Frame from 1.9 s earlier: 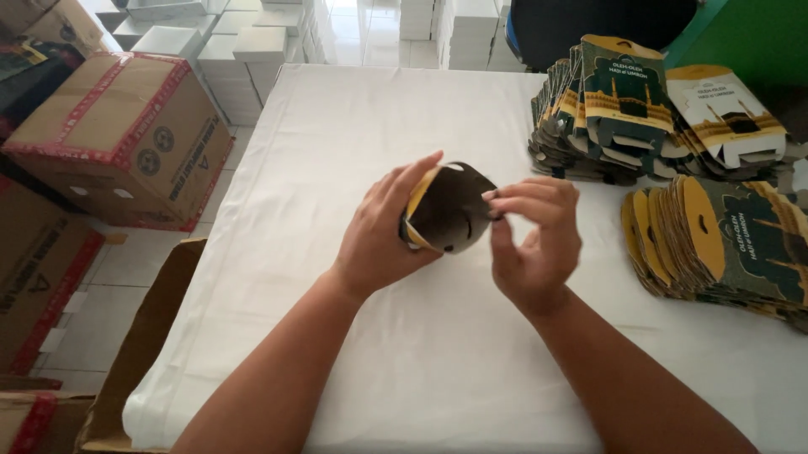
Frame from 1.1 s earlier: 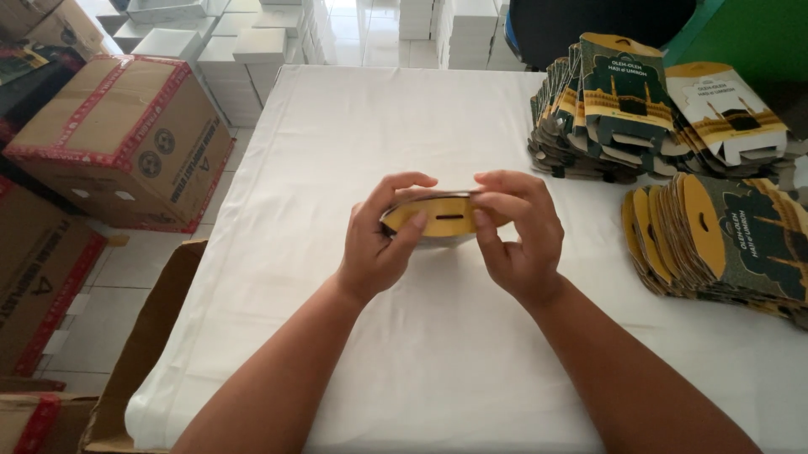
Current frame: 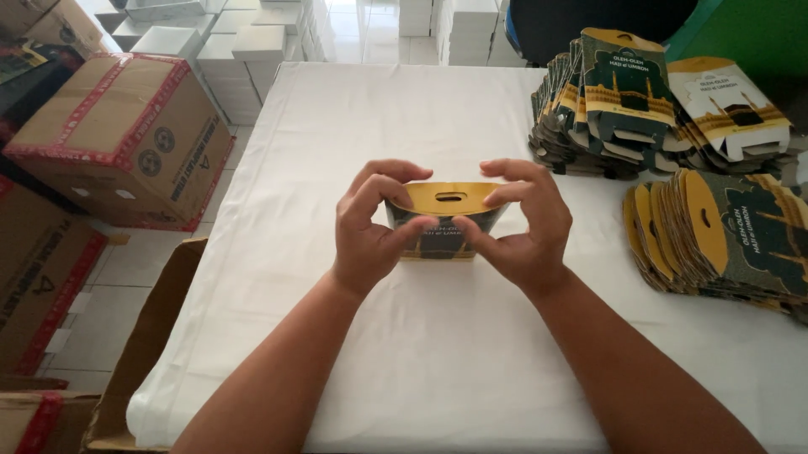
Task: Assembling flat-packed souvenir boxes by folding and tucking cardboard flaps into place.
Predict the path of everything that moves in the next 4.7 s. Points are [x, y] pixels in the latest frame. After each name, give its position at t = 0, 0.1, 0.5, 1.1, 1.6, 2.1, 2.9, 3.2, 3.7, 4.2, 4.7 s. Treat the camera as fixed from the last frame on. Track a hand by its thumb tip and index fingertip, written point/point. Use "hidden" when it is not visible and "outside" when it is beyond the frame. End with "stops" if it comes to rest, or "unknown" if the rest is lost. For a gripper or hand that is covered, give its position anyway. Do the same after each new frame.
green and gold souvenir box: [442, 223] [442, 224] [446, 226] [446, 207] [439, 189] [266, 210] hidden hidden hidden hidden hidden
green and gold souvenir box: [755, 232] [755, 232] [755, 232] [755, 232] [755, 232] [755, 232] [755, 232] [755, 232] [750, 209] [563, 145] [433, 169]
left hand: [439, 223]/[406, 207] [445, 211]/[411, 214] [443, 211]/[413, 213] [402, 189]/[408, 148] [417, 209]/[399, 132] [259, 259]/[204, 188] [200, 222]/[159, 180] [423, 198]/[416, 162] [432, 233]/[428, 198] [369, 175]/[448, 200] [425, 202]/[410, 180]
right hand: [451, 220]/[490, 205] [443, 228]/[477, 203] [492, 216]/[484, 191] [497, 186]/[504, 136] [478, 181]/[478, 150] [428, 223]/[425, 227] [437, 217]/[447, 189] [616, 216]/[627, 209] [798, 271]/[776, 243] [623, 135]/[581, 131] [485, 195]/[479, 148]

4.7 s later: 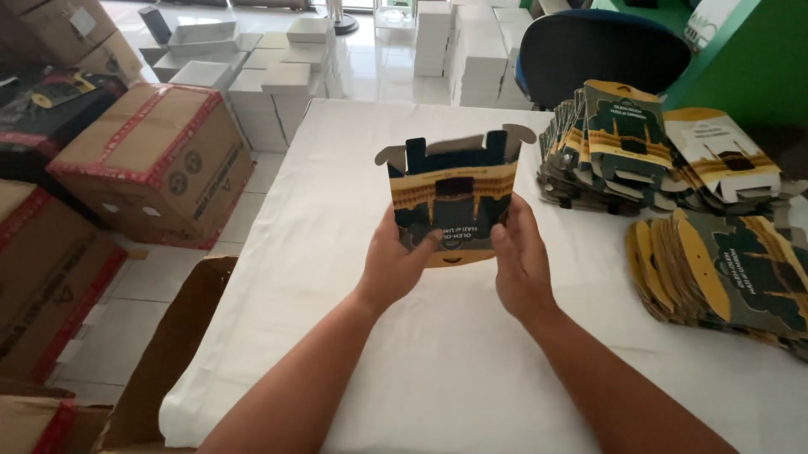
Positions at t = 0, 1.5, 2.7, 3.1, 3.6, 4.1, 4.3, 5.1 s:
green and gold souvenir box: [452, 202] [480, 238] [475, 244] [476, 245] [476, 244] [490, 218] [491, 229] [473, 226]
left hand: [443, 230]/[431, 211] [460, 261]/[476, 252] [483, 308]/[485, 261] [478, 286]/[480, 257] [466, 289]/[457, 237] [461, 255]/[456, 214] [478, 275]/[483, 246] [467, 275]/[467, 268]
right hand: [500, 227]/[495, 185] [495, 255]/[478, 243] [483, 314]/[499, 251] [483, 279]/[493, 259] [464, 318]/[494, 255] [518, 233]/[520, 206] [512, 244]/[497, 225] [481, 275]/[474, 268]

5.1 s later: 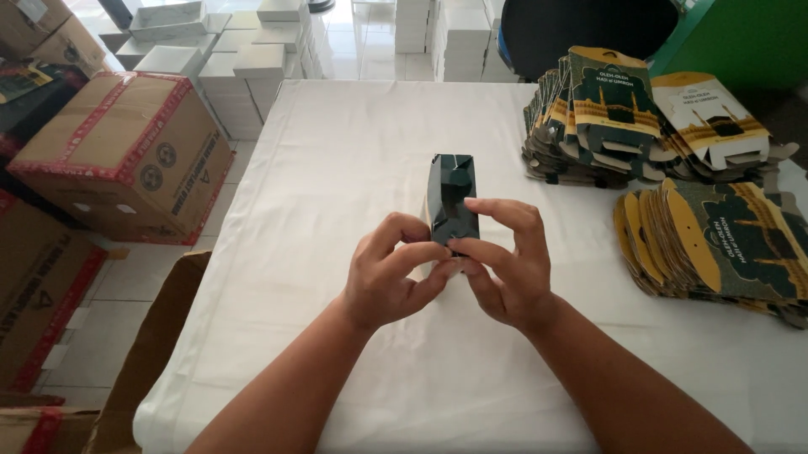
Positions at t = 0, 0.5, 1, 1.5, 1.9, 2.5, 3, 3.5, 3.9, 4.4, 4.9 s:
green and gold souvenir box: [453, 208] [442, 204] [461, 210] [458, 202] [453, 201] [448, 222] [435, 226] [433, 210] [437, 206] [438, 209] [459, 227]
left hand: [450, 260]/[449, 253] [445, 246]/[412, 211] [433, 231]/[421, 213] [455, 247]/[454, 227] [452, 241]/[450, 222] [443, 238]/[447, 220] [444, 249]/[446, 234] [439, 233]/[427, 211] [426, 215]/[404, 187] [463, 281]/[429, 189] [465, 281]/[451, 241]
right hand: [463, 259]/[456, 252] [455, 308]/[445, 236] [500, 235]/[493, 215] [463, 226]/[465, 208] [463, 227]/[464, 233] [469, 223]/[462, 208] [452, 234]/[452, 226] [455, 233]/[469, 197] [465, 225]/[488, 193] [475, 294]/[463, 225] [483, 270]/[496, 194]

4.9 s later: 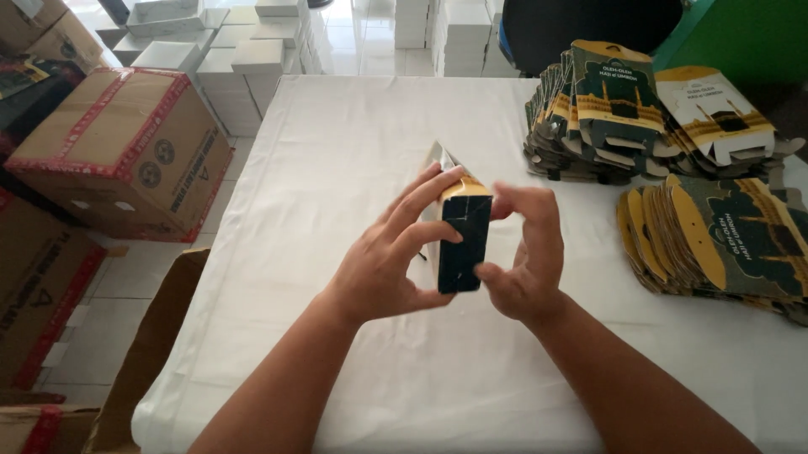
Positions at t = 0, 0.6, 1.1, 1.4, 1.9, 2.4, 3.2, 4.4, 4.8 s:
green and gold souvenir box: [460, 224] [452, 218] [449, 201] [452, 226] [455, 233] [455, 160] [435, 208] [443, 236] [439, 232]
left hand: [466, 280]/[452, 239] [471, 267]/[442, 212] [443, 246]/[399, 158] [433, 252]/[426, 200] [465, 287]/[435, 214] [355, 185]/[357, 157] [455, 244]/[402, 154] [467, 275]/[445, 185] [428, 221]/[440, 190]
right hand: [484, 269]/[497, 191] [465, 241]/[475, 179] [472, 226]/[491, 187] [459, 258]/[485, 195] [450, 269]/[488, 223] [477, 205]/[556, 153] [483, 204]/[481, 170] [491, 237]/[484, 230] [467, 252]/[481, 226]

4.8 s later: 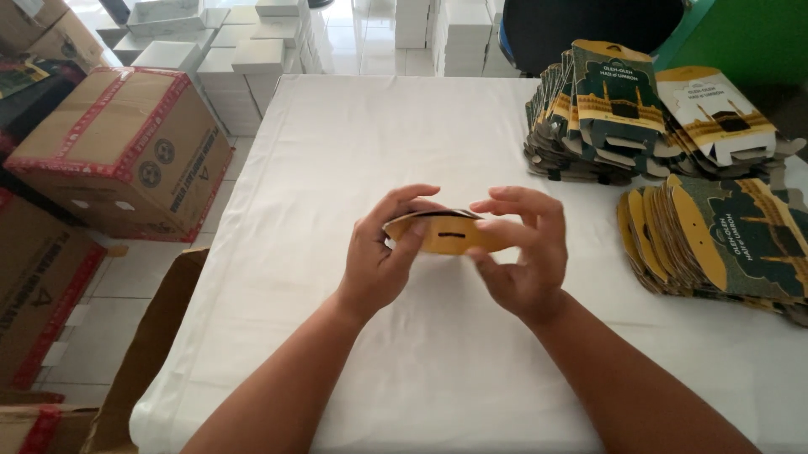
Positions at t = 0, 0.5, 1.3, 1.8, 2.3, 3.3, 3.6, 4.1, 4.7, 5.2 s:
green and gold souvenir box: [439, 232] [435, 224] [437, 231] [431, 218] [433, 190] [7, 278] [122, 383] hidden hidden hidden
green and gold souvenir box: [742, 235] [742, 235] [742, 235] [742, 235] [742, 235] [742, 235] [742, 235] [742, 235] [742, 219] [489, 177]
left hand: [428, 221]/[440, 190] [408, 206]/[424, 180] [427, 211]/[405, 225] [396, 193]/[406, 182] [420, 218]/[388, 171] outside [8, 293]/[11, 263] [440, 216]/[430, 193] [438, 230]/[437, 207] [354, 179]/[435, 200]
right hand: [467, 252]/[481, 226] [451, 233]/[469, 203] [460, 243]/[444, 211] [474, 205]/[477, 172] [455, 201]/[452, 191] [447, 229]/[439, 230] [449, 228]/[443, 226] [515, 225]/[533, 208] [771, 271]/[744, 257] [517, 187]/[494, 179]

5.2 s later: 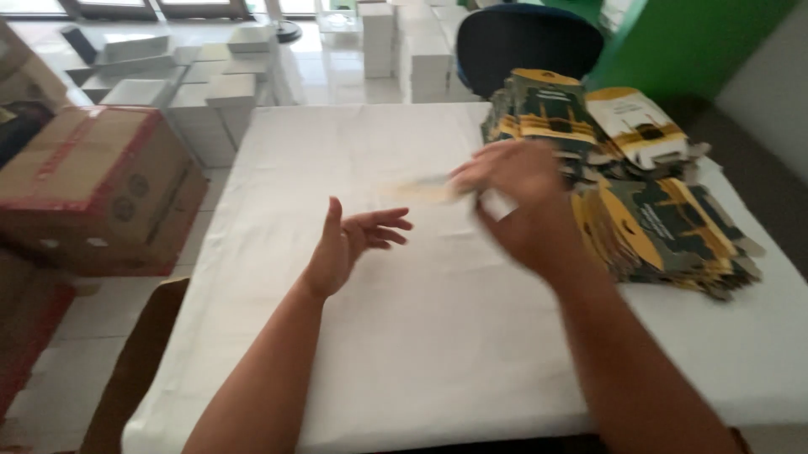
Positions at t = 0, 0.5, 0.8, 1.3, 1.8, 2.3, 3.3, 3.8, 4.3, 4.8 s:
green and gold souvenir box: [448, 187] [391, 166] [403, 196] [423, 214] [418, 222] [409, 229] [412, 227] [405, 215] [420, 226] [408, 218]
left hand: [332, 196]/[406, 211] [374, 225]/[361, 180] [423, 263]/[368, 170] [436, 271]/[378, 169] [394, 240]/[401, 224] [373, 211]/[378, 193] [409, 252]/[410, 238] [402, 224]/[373, 181] [401, 265]/[408, 233] [422, 254]/[404, 251]
right hand: [472, 194]/[452, 188] [465, 195]/[457, 162] [412, 258]/[425, 184] [436, 230]/[438, 205] [434, 228]/[419, 210] [446, 241]/[471, 196] [423, 258]/[433, 233] [429, 212]/[445, 186] [423, 268]/[431, 231] [433, 251]/[450, 242]

